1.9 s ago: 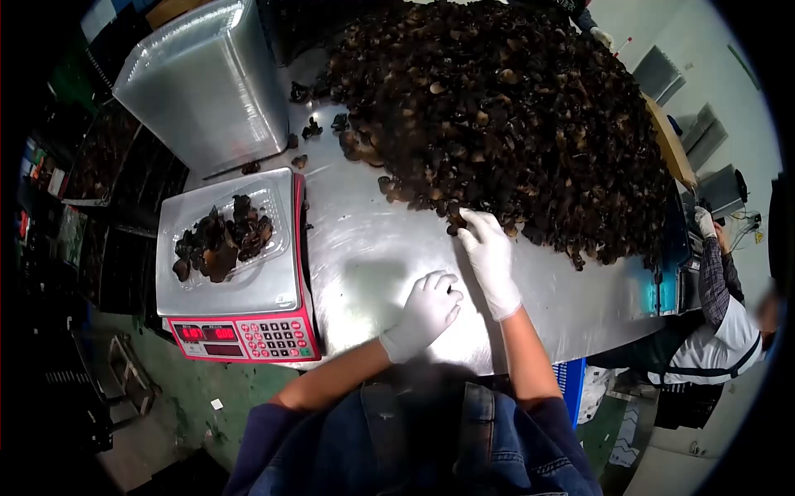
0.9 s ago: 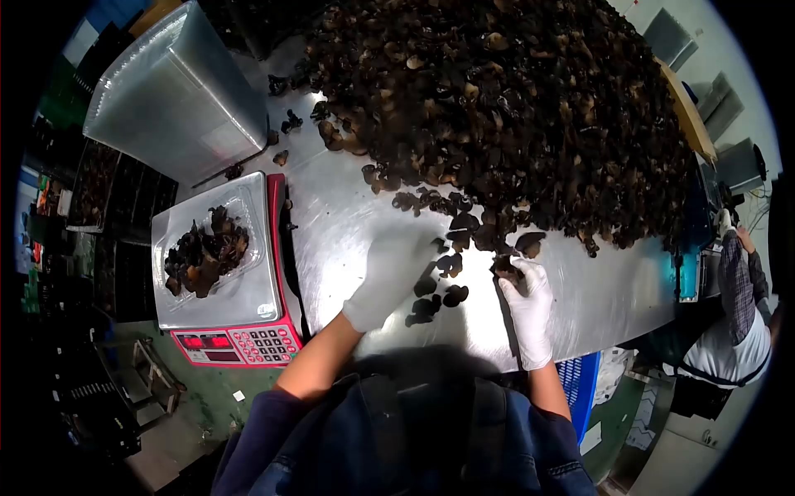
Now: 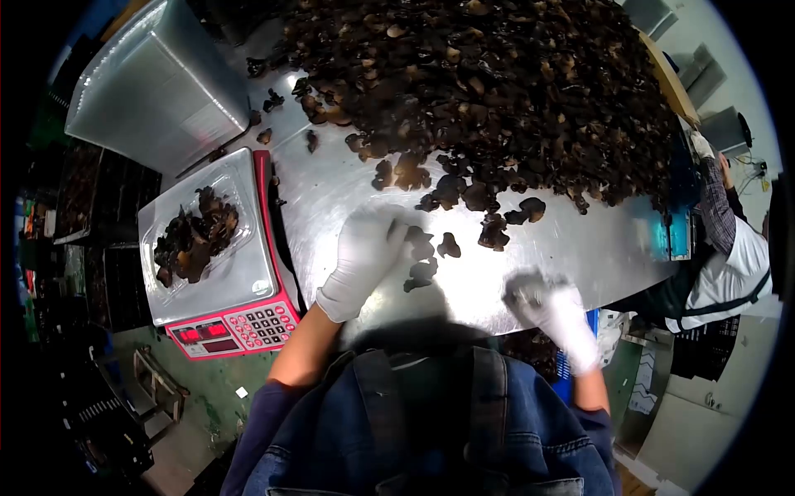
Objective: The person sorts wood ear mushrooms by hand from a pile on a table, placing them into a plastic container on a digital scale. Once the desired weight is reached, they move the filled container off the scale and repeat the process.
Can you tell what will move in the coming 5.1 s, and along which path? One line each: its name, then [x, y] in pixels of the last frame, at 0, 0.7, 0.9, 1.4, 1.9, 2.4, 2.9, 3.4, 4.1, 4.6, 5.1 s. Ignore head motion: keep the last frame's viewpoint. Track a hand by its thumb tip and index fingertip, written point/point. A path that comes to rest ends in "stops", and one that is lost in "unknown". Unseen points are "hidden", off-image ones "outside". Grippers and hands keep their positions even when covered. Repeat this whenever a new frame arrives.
handful of wood ear mushrooms: [425, 258] [444, 256] [433, 258] [432, 263] [432, 263] [456, 241] [429, 253] [431, 250] [415, 254] [459, 241] [415, 229]
left hand: [406, 234]/[405, 214] [414, 247]/[425, 225] [402, 240]/[407, 217] [421, 180]/[417, 177] [425, 178]/[422, 163] [426, 252]/[430, 229] [432, 295]/[382, 225] [446, 257]/[449, 207] [430, 264]/[394, 195] [457, 253]/[455, 208] [394, 201]/[390, 207]
right hand: [514, 299]/[517, 289] [454, 277]/[470, 233] [478, 266]/[478, 253] [535, 217]/[555, 193] [469, 206]/[472, 184] [518, 206]/[518, 191] [478, 251]/[494, 208] [445, 258]/[451, 203] [453, 234]/[455, 213] [474, 264]/[486, 209] [493, 229]/[491, 213]

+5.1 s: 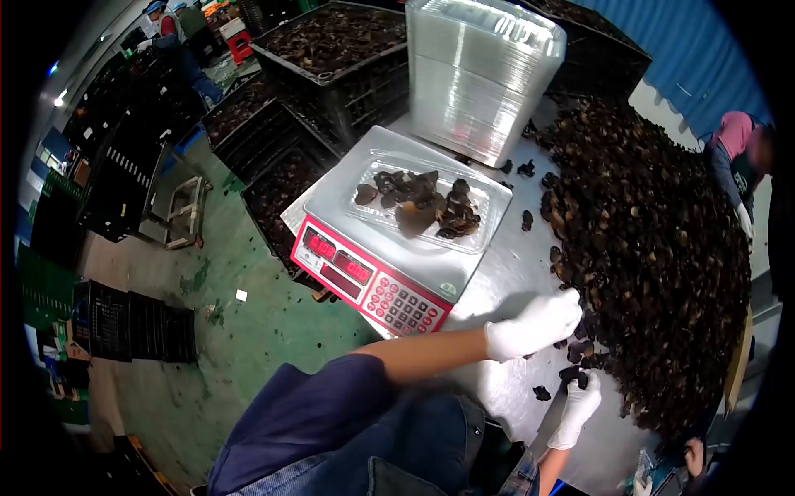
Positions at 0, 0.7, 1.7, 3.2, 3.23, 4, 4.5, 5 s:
handful of wood ear mushrooms: [574, 347] [413, 175] hidden hidden hidden hidden hidden hidden
left hand: [568, 320]/[563, 321] [393, 178]/[397, 160] [500, 337]/[511, 317] [411, 176]/[406, 167] [403, 174]/[398, 166] [342, 154]/[352, 129] [346, 162]/[345, 150] [504, 349]/[532, 336]
right hand: [574, 382]/[583, 371] [473, 204]/[482, 182] [548, 328]/[568, 310] [552, 290]/[552, 281] [546, 274]/[545, 263] [518, 212]/[515, 202] [493, 204]/[525, 186] [628, 342]/[634, 334]

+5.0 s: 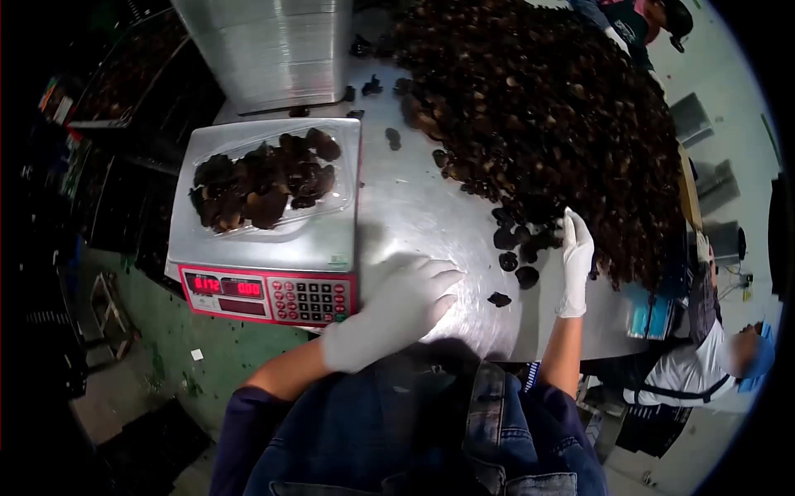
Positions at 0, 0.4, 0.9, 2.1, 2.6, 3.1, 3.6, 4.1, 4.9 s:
clear plastic tray: [266, 180] [266, 180] [266, 180] [266, 180] [283, 184] [507, 272] [602, 348] [613, 337] [627, 335]
small bunch of wood ear mushrooms: [509, 233] [510, 233] [371, 182] hidden hidden hidden hidden hidden hidden
left hand: [433, 291]/[455, 264] [510, 260]/[511, 240] [378, 188]/[382, 168] [132, 204]/[125, 188] [219, 181]/[204, 172] [473, 253]/[469, 216] [612, 325]/[611, 306] [629, 283]/[634, 262] outside
right hand: [562, 215]/[566, 204] [523, 282]/[540, 265] [508, 305]/[513, 293] [454, 266]/[461, 231] [363, 140]/[360, 140] [582, 281]/[563, 266] [622, 372]/[619, 360] [633, 366]/[631, 359] [629, 228]/[639, 225]

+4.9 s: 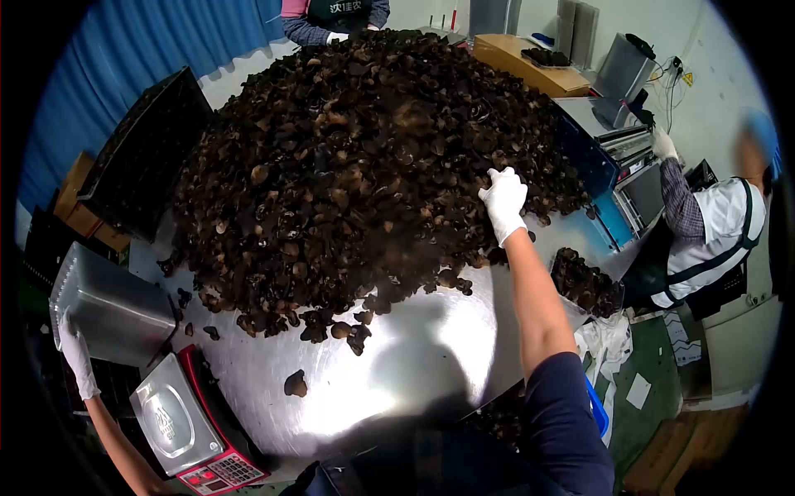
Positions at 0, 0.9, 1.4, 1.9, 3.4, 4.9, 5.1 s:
clear plastic tray: hidden hidden hidden [54, 276] [173, 420] stops
wood ear mushroom piece: [489, 184] [493, 194] [528, 379] hidden hidden hidden hidden
left hand: [71, 323]/[65, 306] [72, 329]/[67, 302] [58, 315]/[58, 305] [59, 329]/[56, 318] [353, 402]/[296, 366] [303, 410]/[260, 382] [226, 420]/[195, 398]
right hand: [480, 191]/[492, 174] [483, 206]/[493, 189] [518, 390]/[524, 368] [412, 235]/[427, 198] [465, 299]/[466, 287] [331, 382]/[324, 350] [366, 376]/[365, 355]

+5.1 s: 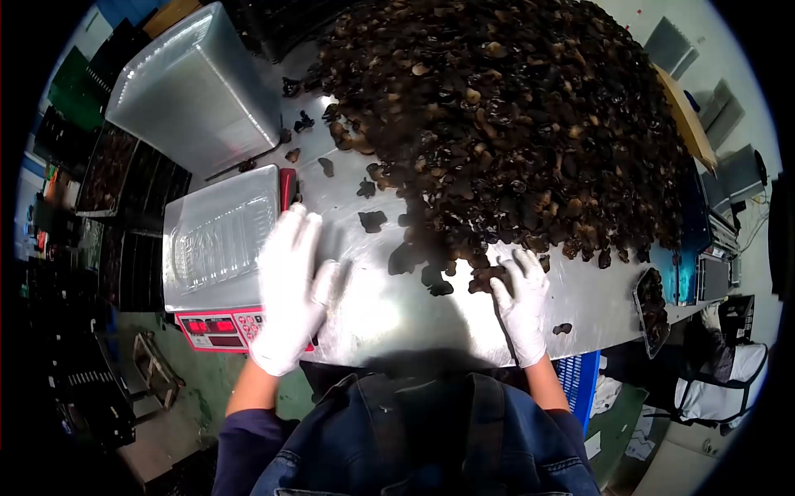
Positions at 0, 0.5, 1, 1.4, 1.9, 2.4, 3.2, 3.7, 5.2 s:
handful of wood ear mushrooms: hidden hidden [450, 282] [452, 275] [446, 275] [453, 269] [471, 272] [464, 272] [209, 237]
left hand: [333, 265]/[313, 221] [290, 270]/[276, 241] [415, 299]/[407, 260] [423, 232]/[425, 212] [399, 282]/[395, 248] [416, 297]/[420, 258] [438, 268]/[427, 227] [451, 305]/[459, 235] [206, 261]/[187, 219]
right hand: [491, 282]/[502, 260] [420, 297]/[415, 266] [484, 302]/[490, 279] [492, 282]/[489, 264] [515, 269]/[519, 248] [496, 274]/[495, 256] [510, 309]/[517, 282] [455, 318]/[485, 254] [231, 255]/[201, 208]

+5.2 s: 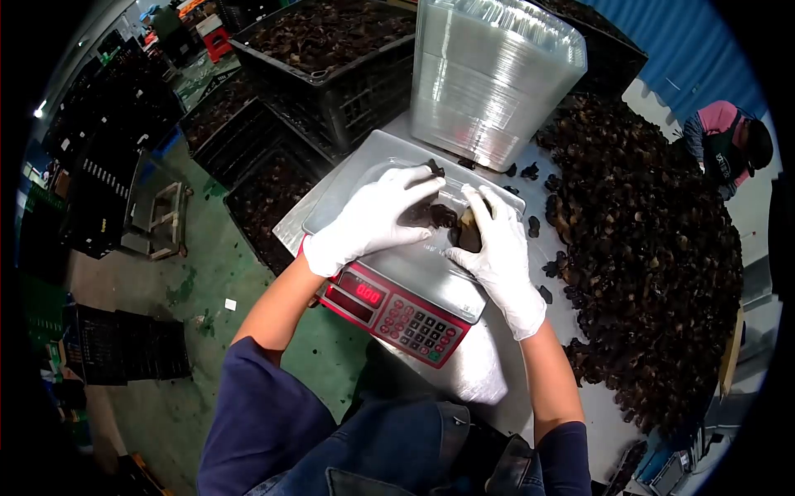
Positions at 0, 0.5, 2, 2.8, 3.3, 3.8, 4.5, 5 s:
handful of wood ear mushrooms: hidden hidden [572, 370] [561, 386] [564, 383] [528, 328] [436, 209] [436, 209]
left hand: [425, 234]/[440, 183] [424, 224]/[425, 168] [544, 324]/[563, 299] [566, 383]/[587, 372] [571, 371]/[580, 364] [469, 226]/[474, 208] [398, 170]/[404, 146] [374, 165]/[369, 146]
right hand: [454, 250]/[468, 190] [515, 234]/[525, 196] [594, 367]/[606, 361] [542, 403]/[585, 382] [556, 399]/[574, 388] [558, 318]/[568, 301] [458, 280]/[516, 217] [538, 234]/[549, 219]

